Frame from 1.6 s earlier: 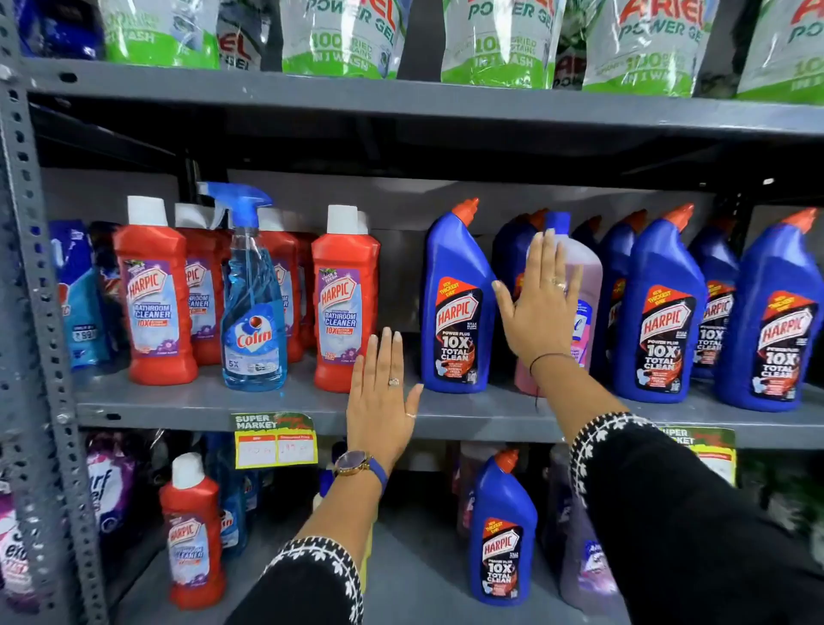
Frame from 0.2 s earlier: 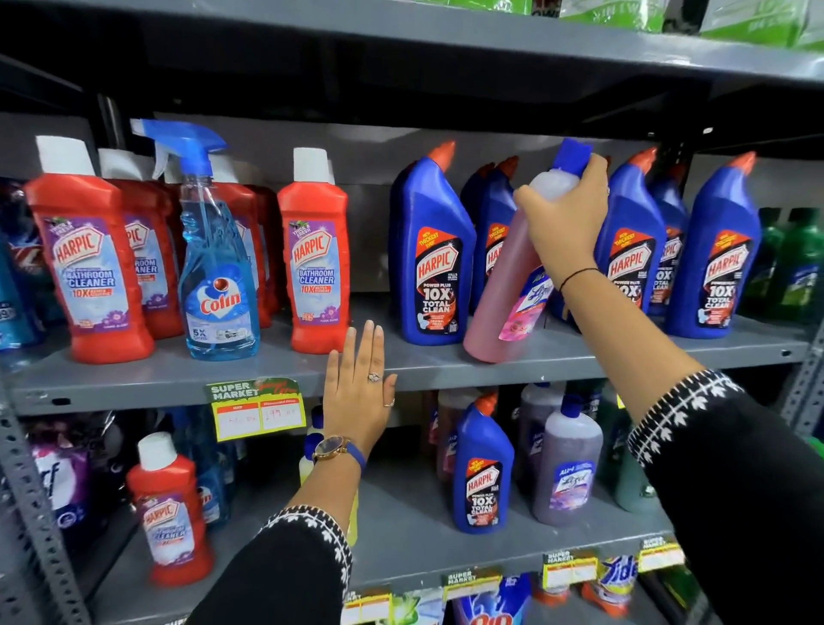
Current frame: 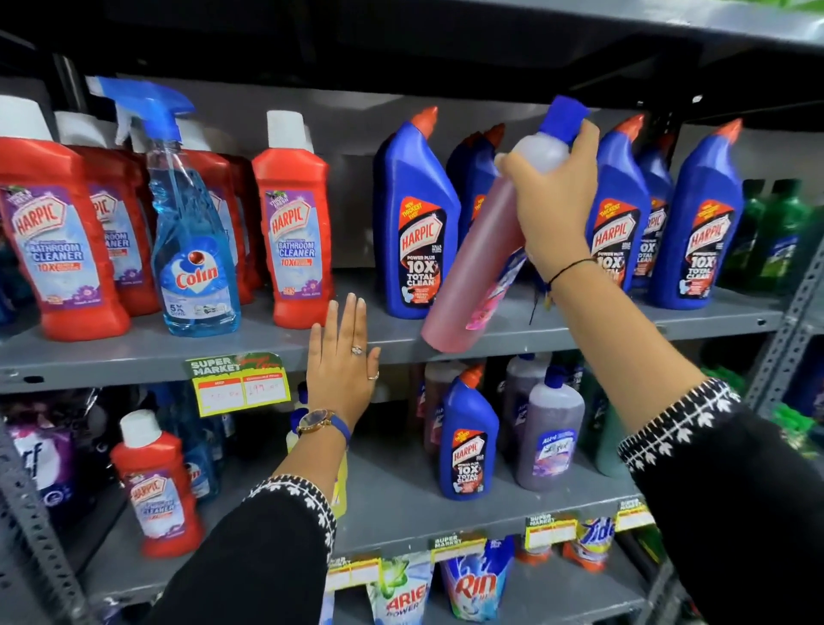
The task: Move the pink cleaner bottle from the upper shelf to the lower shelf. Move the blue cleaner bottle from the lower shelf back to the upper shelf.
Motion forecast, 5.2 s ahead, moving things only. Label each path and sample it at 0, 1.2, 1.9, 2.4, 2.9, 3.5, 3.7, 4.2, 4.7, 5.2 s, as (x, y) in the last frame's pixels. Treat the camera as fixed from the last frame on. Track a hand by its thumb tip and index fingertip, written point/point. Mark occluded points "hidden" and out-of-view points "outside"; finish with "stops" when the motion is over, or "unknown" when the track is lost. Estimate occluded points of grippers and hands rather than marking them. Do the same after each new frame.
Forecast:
pink Lizol cleaner bottle: (505, 232) (398, 451) (380, 443) (389, 446) stops
blue Harpic cleaner bottle: (467, 437) (467, 437) (467, 437) (467, 437) (462, 433) (469, 441) (477, 424) (505, 322) (515, 212) (504, 225)
right hand: (500, 155)/(544, 130) (373, 428)/(399, 394) (357, 418)/(384, 395) (380, 414)/(412, 380) (438, 410)/(477, 392) (446, 424)/(476, 408) (453, 401)/(490, 377) (486, 274)/(527, 258) (483, 152)/(534, 141) (465, 209)/(547, 163)

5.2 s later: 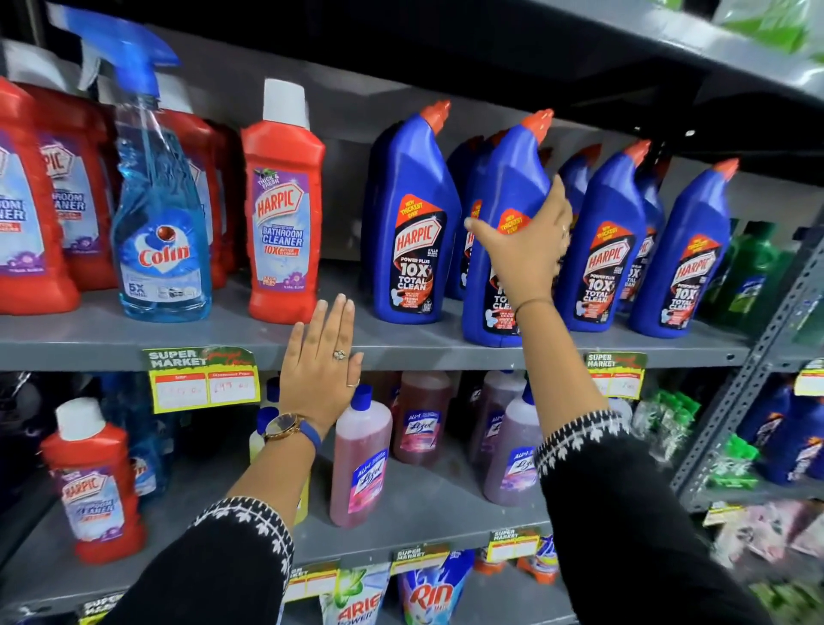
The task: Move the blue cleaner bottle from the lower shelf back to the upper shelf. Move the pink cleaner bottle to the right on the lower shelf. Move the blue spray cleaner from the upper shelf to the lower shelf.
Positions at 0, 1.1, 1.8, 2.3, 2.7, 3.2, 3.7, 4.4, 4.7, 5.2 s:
pink Lizol cleaner bottle: (359, 457) (359, 457) (356, 457) (389, 448) (426, 444) stops
left hand: (355, 343)/(345, 299) (354, 342)/(343, 297) (353, 345)/(344, 300) (353, 345)/(346, 302) (352, 345)/(345, 301) (353, 343)/(344, 299) (347, 348)/(332, 300) outside outside outside
right hand: (469, 217)/(556, 180) (471, 278)/(550, 247) (319, 440)/(385, 389) (365, 432)/(420, 405) (401, 428)/(453, 404) (402, 435)/(453, 404) (394, 471)/(437, 413) outside outside/(8, 224) (106, 207)/(196, 190)

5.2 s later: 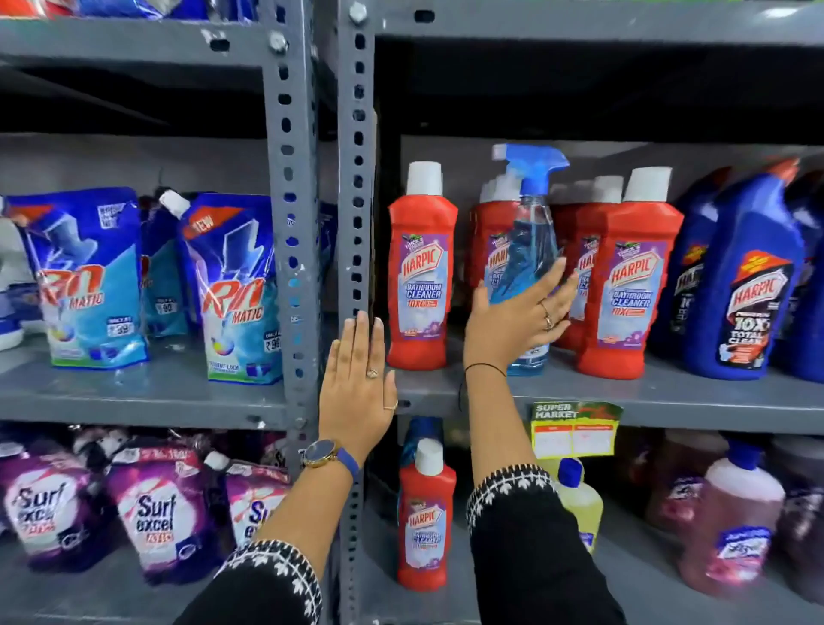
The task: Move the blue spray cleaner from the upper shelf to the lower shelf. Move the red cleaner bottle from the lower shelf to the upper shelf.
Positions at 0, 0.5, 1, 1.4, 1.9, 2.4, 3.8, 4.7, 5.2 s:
blue Colin spray bottle: (525, 268) (523, 247) (513, 290) (480, 424) (467, 574) (489, 552) (475, 537) stops
red Harpic bathroom cleaner bottle: (425, 518) (425, 518) (425, 518) (425, 518) (425, 518) (425, 518) (426, 509) (438, 497) (528, 342)
right hand: (479, 283)/(563, 264) (486, 285)/(550, 268) (497, 289)/(496, 280) (491, 401)/(445, 389) (454, 580)/(450, 511) (475, 552)/(499, 506) (391, 526)/(459, 507) (405, 510)/(444, 475) (511, 346)/(533, 328)

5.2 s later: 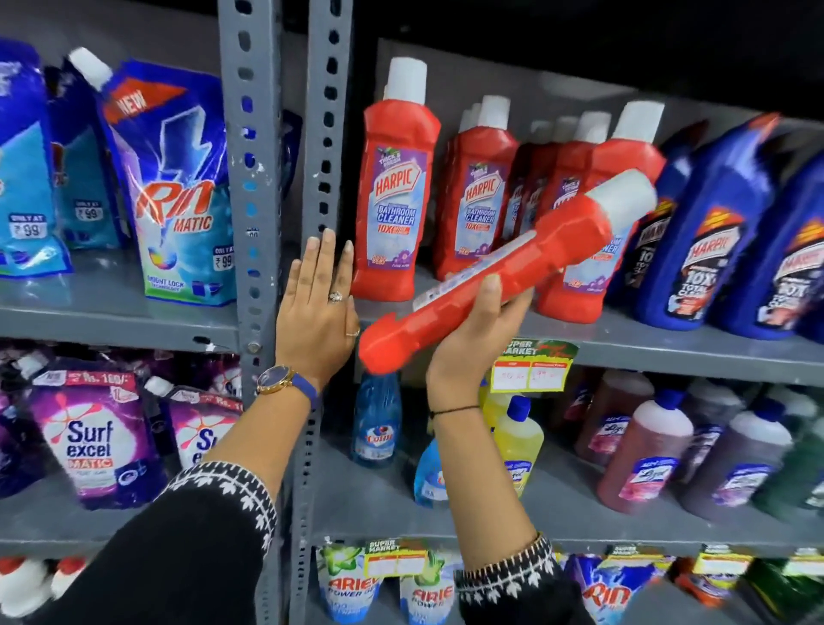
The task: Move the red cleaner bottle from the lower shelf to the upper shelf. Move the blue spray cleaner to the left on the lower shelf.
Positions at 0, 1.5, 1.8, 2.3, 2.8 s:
blue Colin spray bottle: (433, 466) (433, 466) (433, 466) (433, 466) (411, 442)
red Harpic bathroom cleaner bottle: (505, 273) (500, 205) stops
right hand: (489, 274)/(508, 263) (453, 245)/(531, 224) (430, 284)/(487, 250) (432, 443)/(482, 423) (401, 450)/(428, 427)

